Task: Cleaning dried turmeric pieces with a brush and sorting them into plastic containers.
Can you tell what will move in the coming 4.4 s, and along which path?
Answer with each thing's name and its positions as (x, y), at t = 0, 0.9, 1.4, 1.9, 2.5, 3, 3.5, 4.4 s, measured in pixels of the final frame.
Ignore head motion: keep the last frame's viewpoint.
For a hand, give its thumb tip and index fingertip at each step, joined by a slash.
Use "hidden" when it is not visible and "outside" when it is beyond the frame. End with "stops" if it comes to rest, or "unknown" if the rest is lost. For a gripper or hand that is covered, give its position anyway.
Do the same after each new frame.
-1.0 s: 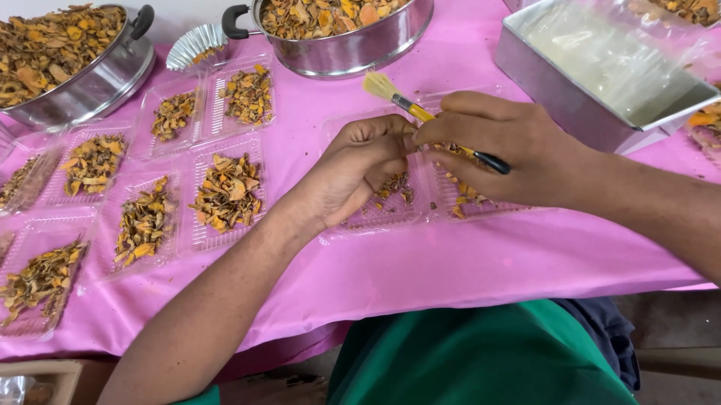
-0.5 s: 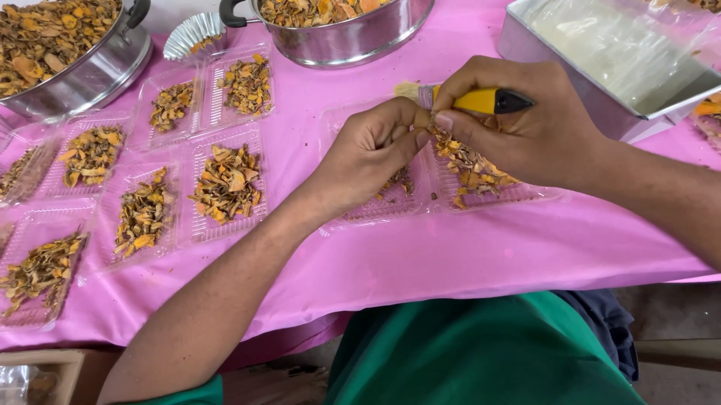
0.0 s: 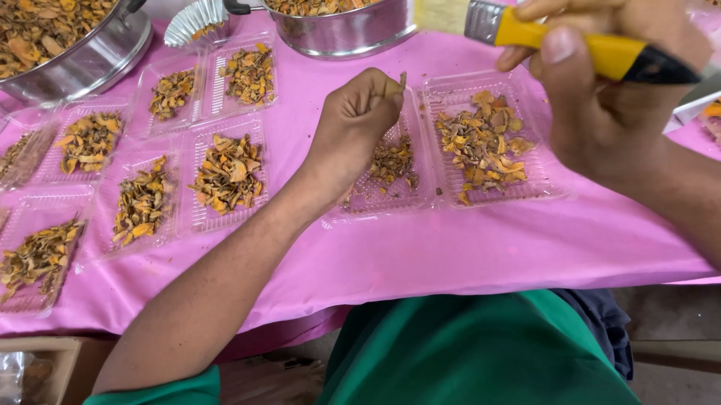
yellow paintbrush with black tip: (558, 39) (536, 75) (502, 100) (495, 109) (483, 83) (472, 95) (485, 105) (556, 68)
thin brown turmeric sliver: (402, 81) (383, 118) (386, 115) (386, 115) hidden hidden hidden hidden
small orange turmeric piece: hidden hidden hidden (374, 134) (412, 120) (437, 127) (438, 120) (407, 98)
left hand: (399, 102)/(394, 118) (374, 130)/(390, 129) (362, 138)/(363, 143) (342, 148)/(353, 146) (408, 133)/(409, 128) (434, 131)/(423, 142) (433, 126)/(431, 135) (401, 101)/(392, 119)
right hand: (546, 39)/(525, 55) (519, 55)/(498, 71) (485, 83)/(473, 102) (480, 100)/(473, 114) (453, 107)/(446, 97) (444, 126)/(447, 123) (444, 119)/(450, 122) (523, 52)/(495, 69)

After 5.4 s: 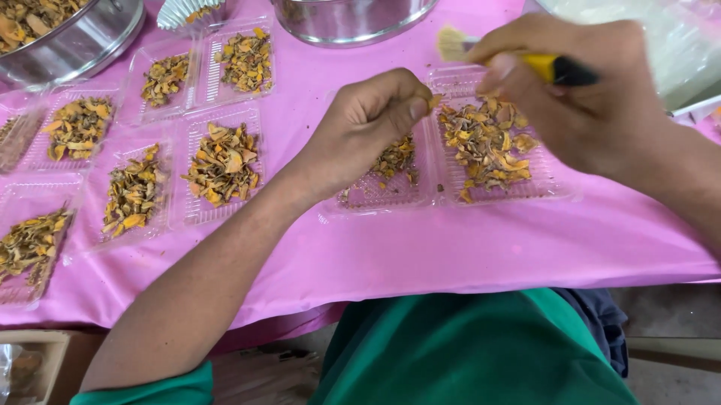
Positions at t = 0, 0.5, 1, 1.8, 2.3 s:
yellow paintbrush with black tip: (518, 58) (525, 42) (501, 73) (466, 96) (472, 96)
left hand: (423, 101)/(425, 121) (398, 124)/(390, 129) (360, 153)/(370, 160) (428, 109)/(421, 133) (425, 113)/(426, 122)
right hand: (492, 64)/(477, 66) (501, 44)/(516, 70) (482, 78)/(484, 95) (435, 121)/(438, 112) (443, 112)/(445, 106)

